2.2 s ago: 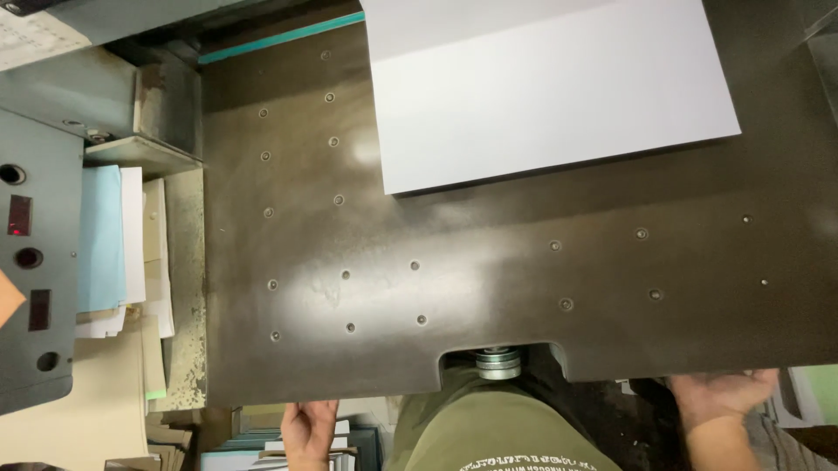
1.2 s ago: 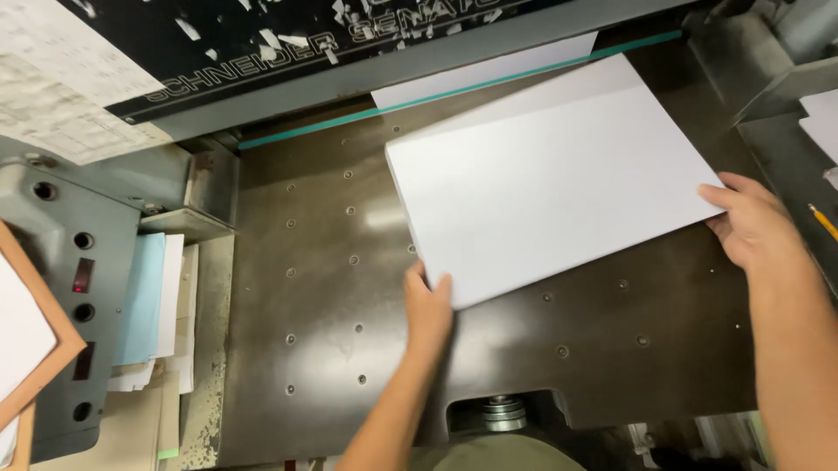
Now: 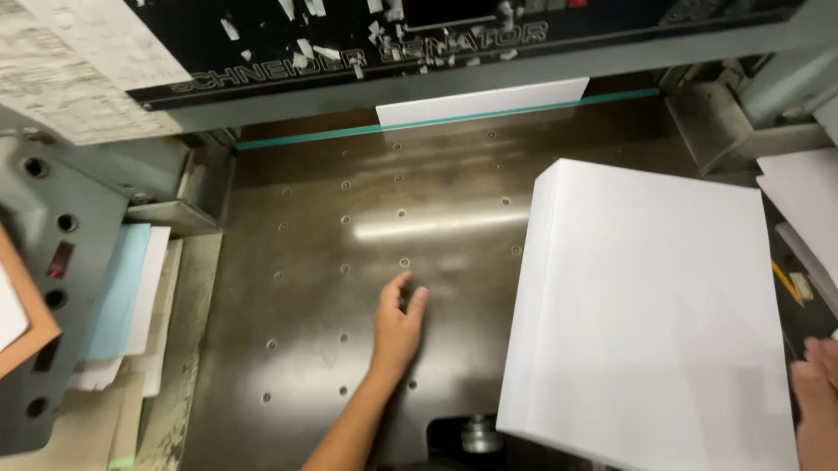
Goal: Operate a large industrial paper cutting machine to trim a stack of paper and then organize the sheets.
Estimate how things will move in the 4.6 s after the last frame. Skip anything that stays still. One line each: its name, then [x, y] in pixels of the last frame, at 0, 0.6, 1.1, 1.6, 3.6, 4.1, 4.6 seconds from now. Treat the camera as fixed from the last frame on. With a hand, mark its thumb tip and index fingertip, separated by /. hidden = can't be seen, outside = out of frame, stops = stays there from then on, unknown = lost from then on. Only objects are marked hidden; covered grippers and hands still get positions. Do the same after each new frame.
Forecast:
thick stack of white paper: [482, 103] hidden hidden [397, 161] hidden outside outside
left hand: [425, 294]/[413, 276] [389, 154]/[381, 163] [353, 123]/[354, 121] [372, 215]/[346, 213] unknown
right hand: [793, 360]/[815, 349] [570, 95]/[572, 98] [550, 108]/[551, 108] [513, 103]/[522, 107] unknown

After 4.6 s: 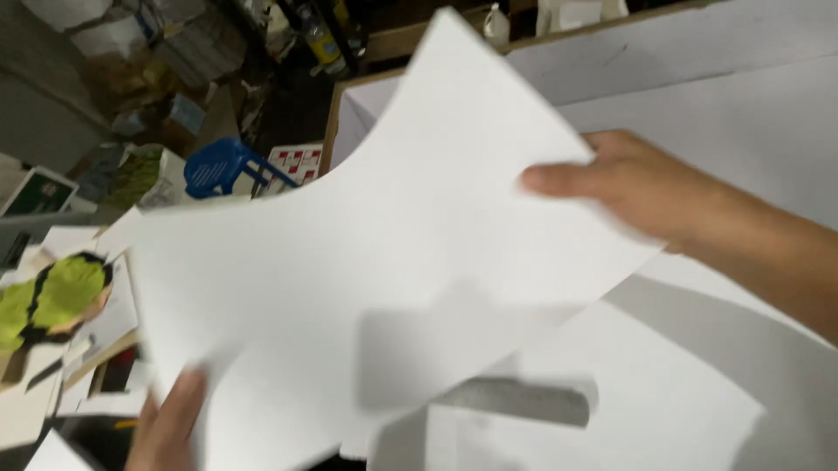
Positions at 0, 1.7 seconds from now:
thick stack of white paper: [380, 268] [510, 91]
left hand: [225, 319]/[231, 309] [458, 219]/[433, 186]
right hand: [521, 190]/[517, 188] [607, 129]/[621, 146]

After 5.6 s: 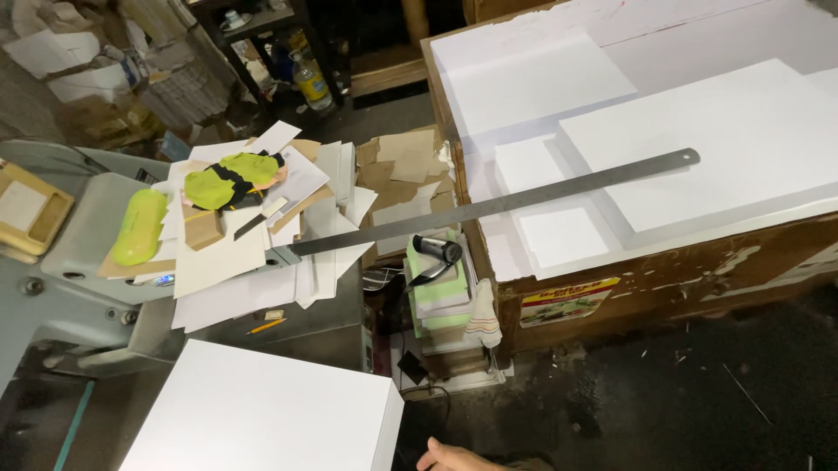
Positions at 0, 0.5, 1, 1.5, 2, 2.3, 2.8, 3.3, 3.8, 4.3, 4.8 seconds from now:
thick stack of white paper: [268, 416] [268, 416] outside outside outside outside outside outside outside outside outside

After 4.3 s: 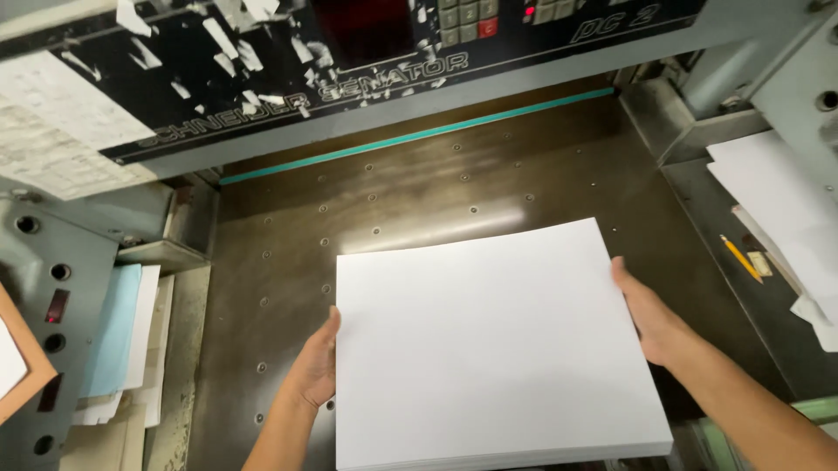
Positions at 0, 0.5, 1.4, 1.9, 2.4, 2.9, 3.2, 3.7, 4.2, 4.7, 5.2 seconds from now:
thick stack of white paper: [487, 343] [489, 309] [496, 303] [475, 302] [494, 293] [528, 213] [554, 185] [566, 168] [571, 191] [551, 257] [529, 279]
left hand: [333, 308]/[377, 321] [336, 336]/[339, 317] [355, 405]/[341, 381] [344, 350]/[328, 334] [373, 344]/[364, 328] [409, 248]/[408, 240] [434, 209]/[431, 202] [441, 187]/[439, 182] [441, 229]/[435, 225] [367, 298]/[370, 300] [396, 341]/[382, 335]
right hand: [619, 260]/[584, 282] [630, 285]/[624, 264] [656, 325]/[662, 276] [606, 284]/[606, 258] [562, 234]/[568, 247] [645, 243]/[647, 235] [653, 219]/[655, 209] [648, 211]/[650, 206] [665, 217]/[679, 214] [574, 345]/[595, 326] [578, 368]/[594, 345]

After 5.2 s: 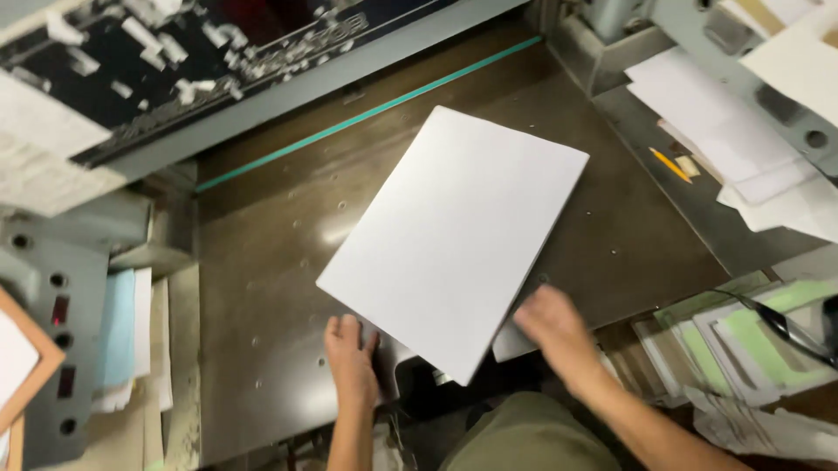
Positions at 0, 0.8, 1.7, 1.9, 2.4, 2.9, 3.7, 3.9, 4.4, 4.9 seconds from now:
thick stack of white paper: [454, 238] [433, 278] [443, 315] [443, 316] [439, 307] [452, 247] [458, 235] [441, 235] [542, 306] [464, 297]
left hand: [351, 320]/[343, 318] [364, 423]/[358, 425] [273, 345]/[331, 344] [270, 322]/[331, 325] [317, 296]/[336, 301] [319, 363]/[310, 340] [350, 354]/[331, 335] [333, 343]/[322, 326] [419, 283]/[422, 290] [363, 281]/[368, 270]
right hand: [524, 313]/[541, 289] [595, 241]/[597, 245] [590, 218]/[578, 259] [559, 196]/[546, 238] [514, 220]/[531, 224] [596, 235]/[587, 198] [576, 241]/[571, 192] [568, 239]/[565, 210] [668, 306]/[673, 288] unknown

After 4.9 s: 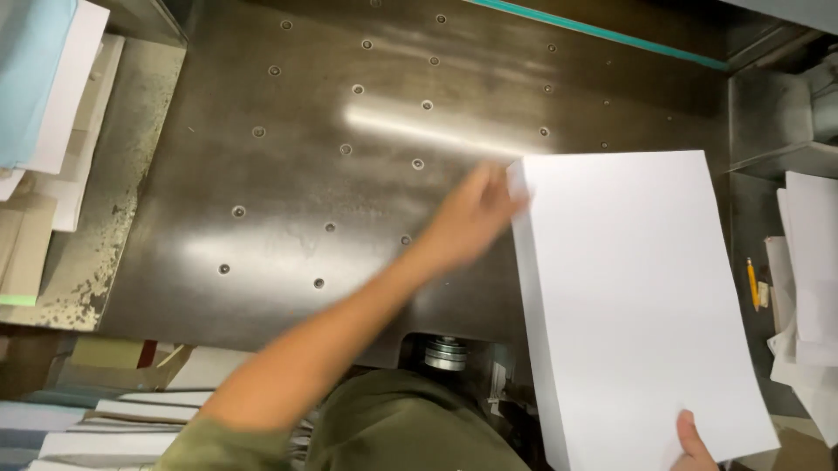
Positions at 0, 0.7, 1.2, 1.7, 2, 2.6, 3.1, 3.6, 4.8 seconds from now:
thick stack of white paper: [635, 307] [553, 228] [568, 229] [591, 234] [597, 231] [612, 261] [583, 225] [556, 180] [412, 29]
left hand: [531, 204]/[510, 186] [469, 294]/[458, 274] [458, 270]/[441, 247] [551, 244]/[560, 207] [559, 142]/[572, 120] [490, 133]/[481, 135] [460, 270]/[433, 236] [430, 259]/[397, 212] [221, 74]/[195, 45]

